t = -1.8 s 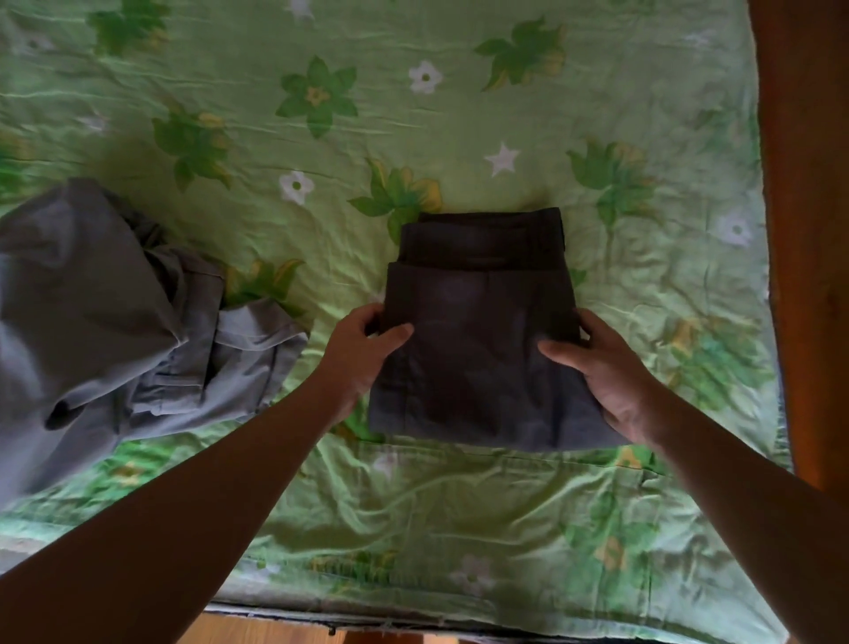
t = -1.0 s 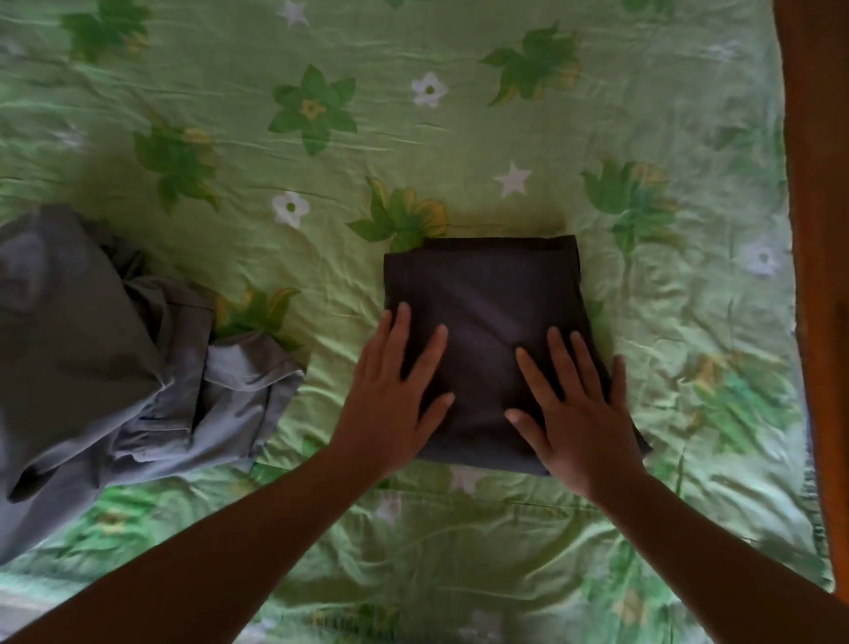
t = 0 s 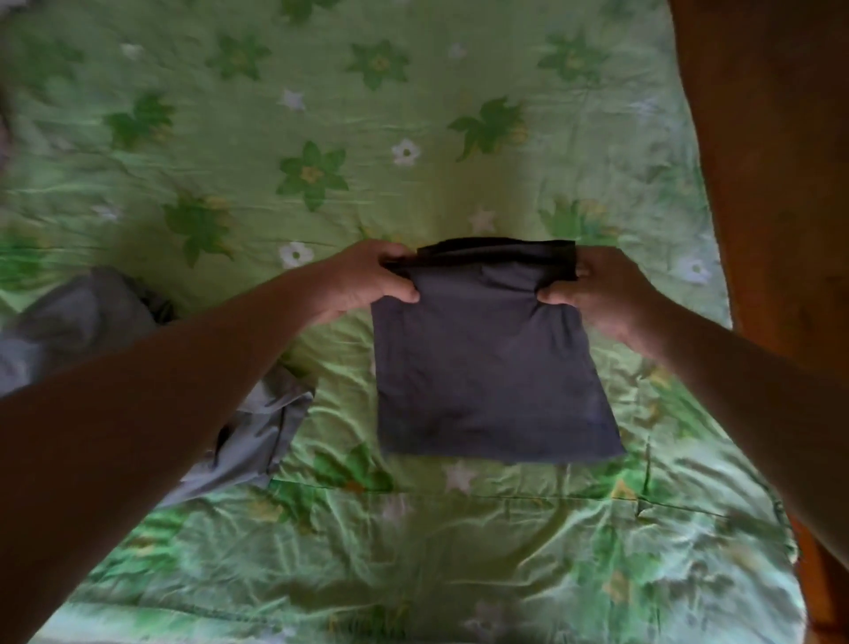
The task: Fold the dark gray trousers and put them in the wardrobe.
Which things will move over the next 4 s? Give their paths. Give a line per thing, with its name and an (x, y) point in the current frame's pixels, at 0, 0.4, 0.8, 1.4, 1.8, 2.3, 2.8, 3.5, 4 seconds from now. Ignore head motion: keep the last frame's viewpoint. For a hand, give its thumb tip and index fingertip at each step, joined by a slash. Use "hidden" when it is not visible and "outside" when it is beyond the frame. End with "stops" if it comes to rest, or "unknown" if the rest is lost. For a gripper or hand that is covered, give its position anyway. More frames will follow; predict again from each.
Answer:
dark gray trousers: (488, 352) (506, 291) (488, 366) (478, 357) (477, 356) (480, 357) (800, 372) hidden hidden
left hand: (416, 300)/(428, 276) (398, 384)/(410, 345) (439, 388)/(432, 348) (448, 351)/(438, 307) (449, 332)/(442, 288) (422, 358)/(427, 321) (663, 369)/(676, 241) unknown
right hand: (541, 297)/(533, 268) (589, 385)/(571, 339) (504, 416)/(503, 371) (497, 342)/(505, 311) (503, 326)/(521, 287) (524, 373)/(521, 338) outside unknown

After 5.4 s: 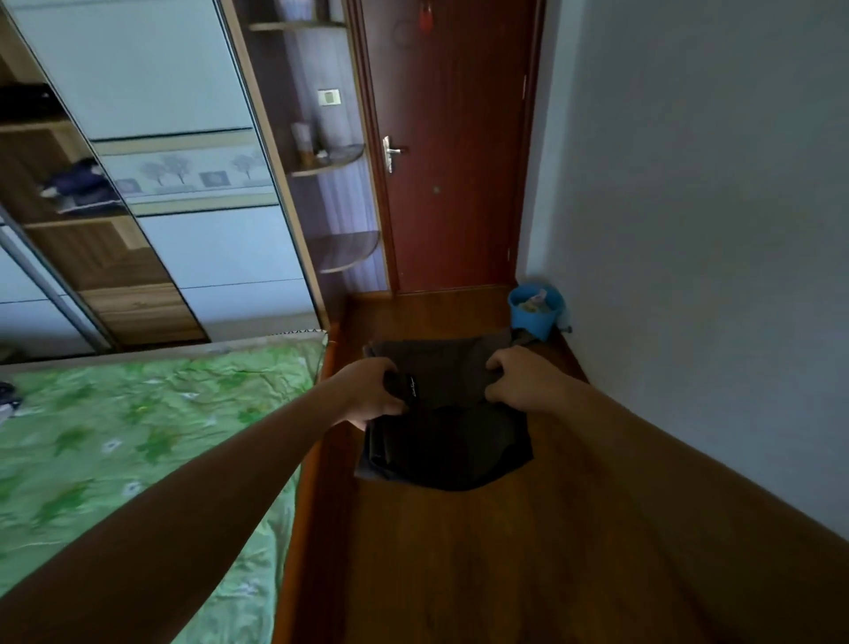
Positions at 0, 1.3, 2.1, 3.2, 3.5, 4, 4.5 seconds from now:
dark gray trousers: (446, 409) (357, 209) (267, 201) (121, 188) (82, 181) (32, 170) outside
left hand: (403, 406)/(401, 374) (343, 213)/(330, 208) (258, 209)/(245, 209) (110, 194)/(88, 194) (67, 185)/(43, 184) (14, 172)/outside outside
right hand: (486, 393)/(491, 372) (372, 197)/(362, 192) (272, 189)/(262, 191) (126, 175)/(112, 175) (89, 168)/(78, 168) (38, 154)/(27, 153) outside

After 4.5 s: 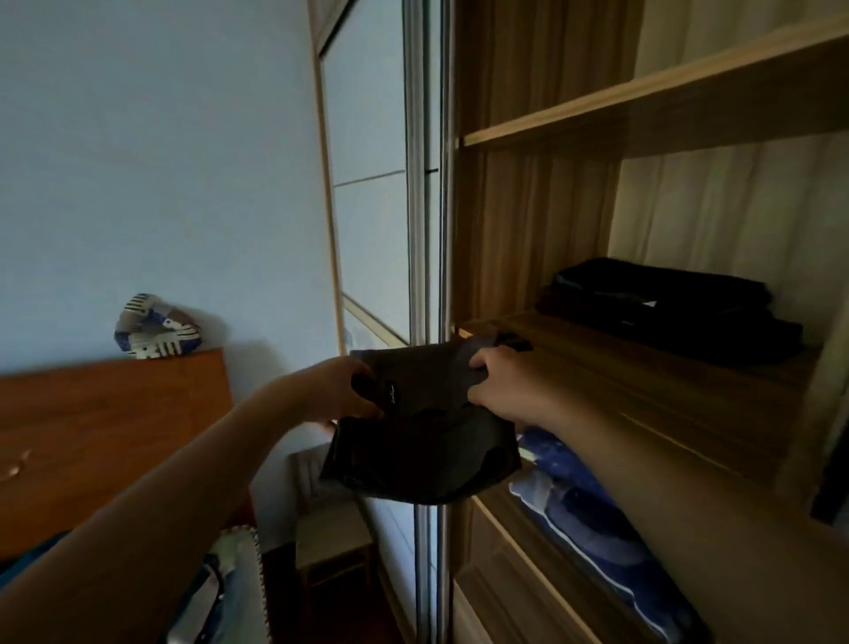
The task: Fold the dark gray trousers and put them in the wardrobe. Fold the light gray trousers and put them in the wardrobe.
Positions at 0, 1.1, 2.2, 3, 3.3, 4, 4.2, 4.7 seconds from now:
dark gray trousers: (427, 420) (768, 440) (748, 445) (788, 447) outside outside hidden hidden
left hand: (379, 412)/(379, 380) (631, 360)/(646, 345) (655, 366)/(660, 350) (619, 361)/(622, 362) (609, 372)/(632, 370) outside outside unknown
right hand: (472, 390)/(472, 369) (747, 385)/(762, 394) (672, 371)/(737, 386) (657, 393)/(718, 402) (610, 424)/(673, 459) unknown

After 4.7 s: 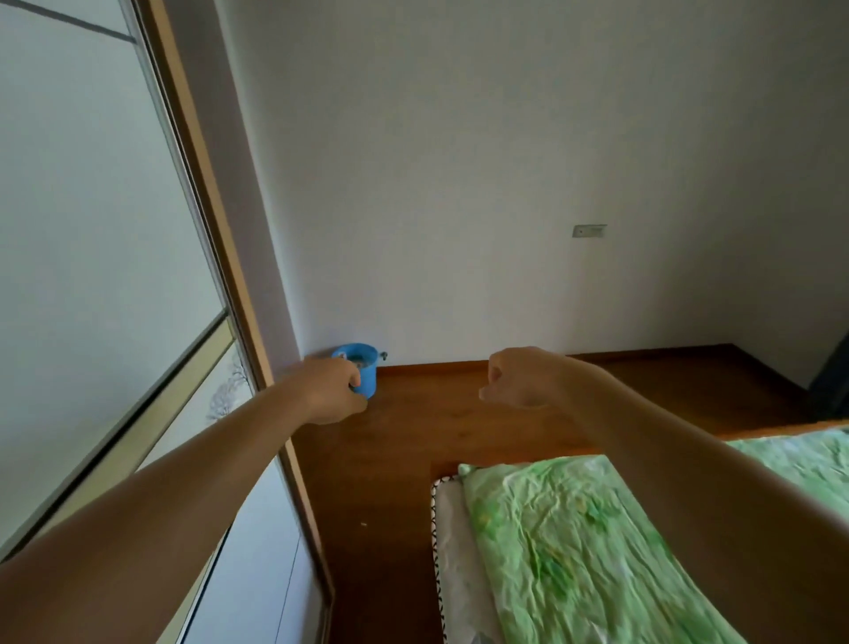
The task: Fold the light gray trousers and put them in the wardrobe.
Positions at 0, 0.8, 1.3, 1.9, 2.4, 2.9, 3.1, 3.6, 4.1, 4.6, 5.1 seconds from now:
left hand: (366, 398)/(358, 389) (461, 297)/(461, 295) (460, 276)/(461, 273) (467, 250)/(471, 250) (564, 247)/(569, 247) (670, 247)/(677, 248) (707, 246)/(715, 248) (826, 256)/(830, 258) outside outside outside
right hand: (482, 388)/(490, 372) (515, 302)/(523, 302) (505, 282)/(514, 283) (504, 261)/(510, 265) (598, 259)/(605, 263) (697, 257)/(707, 264) (736, 257)/(744, 264) outside outside outside outside

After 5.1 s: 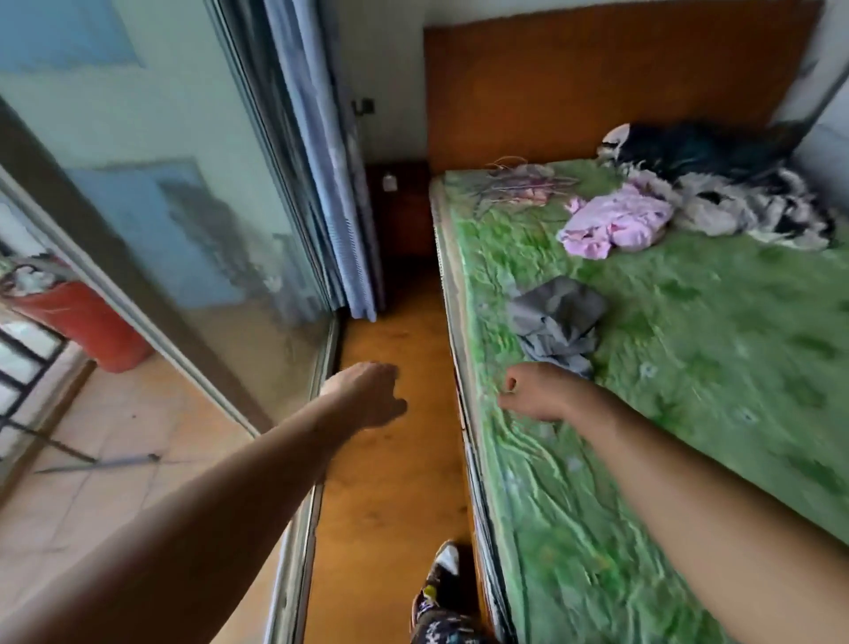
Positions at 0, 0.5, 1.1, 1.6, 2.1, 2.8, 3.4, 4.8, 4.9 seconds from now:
light gray trousers: (557, 323) (557, 323) (557, 323) (556, 324) (548, 324) (637, 234) (753, 151) (690, 230) (687, 236)
left hand: (403, 403)/(398, 380) (506, 292)/(510, 282) (569, 272)/(575, 274) (601, 321)/(605, 326) (589, 327)/(588, 327) (689, 187)/(702, 194) outside (736, 157)/(748, 154) (711, 162)/(736, 158)
right hand: (497, 397)/(514, 400) (590, 322)/(600, 328) (613, 295)/(621, 305) (575, 346)/(572, 351) (556, 330)/(554, 334) (710, 232)/(720, 242) outside outside/(826, 236) (835, 289)/(844, 273)

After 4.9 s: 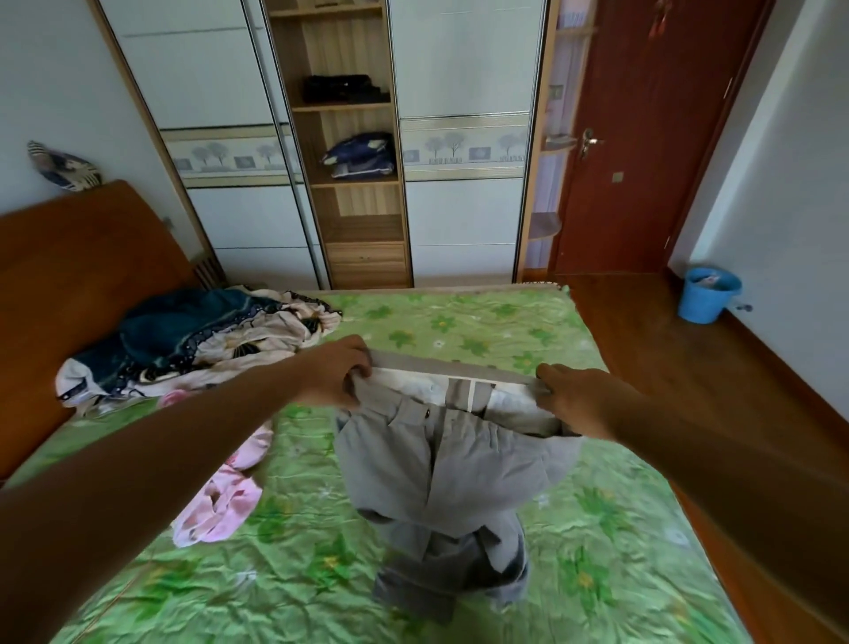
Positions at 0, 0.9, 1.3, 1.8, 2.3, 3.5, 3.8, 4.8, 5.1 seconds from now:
light gray trousers: (448, 485) (438, 490) (444, 369) (456, 287) (469, 276) (454, 322) (448, 329) (447, 316) (449, 293)
left hand: (356, 403)/(364, 380) (329, 365)/(341, 376) (297, 229)/(305, 236) (302, 171)/(292, 171) (322, 127)/(315, 144) (344, 239)/(327, 223) (332, 216)/(368, 224) (350, 191)/(361, 205) (351, 161)/(341, 163)
right hand: (570, 415)/(552, 399) (550, 374)/(545, 379) (584, 222)/(591, 233) (605, 112)/(583, 127) (601, 92)/(627, 102) (544, 171)/(561, 160) (549, 171)/(552, 154) (576, 125)/(580, 136) (580, 83)/(606, 120)

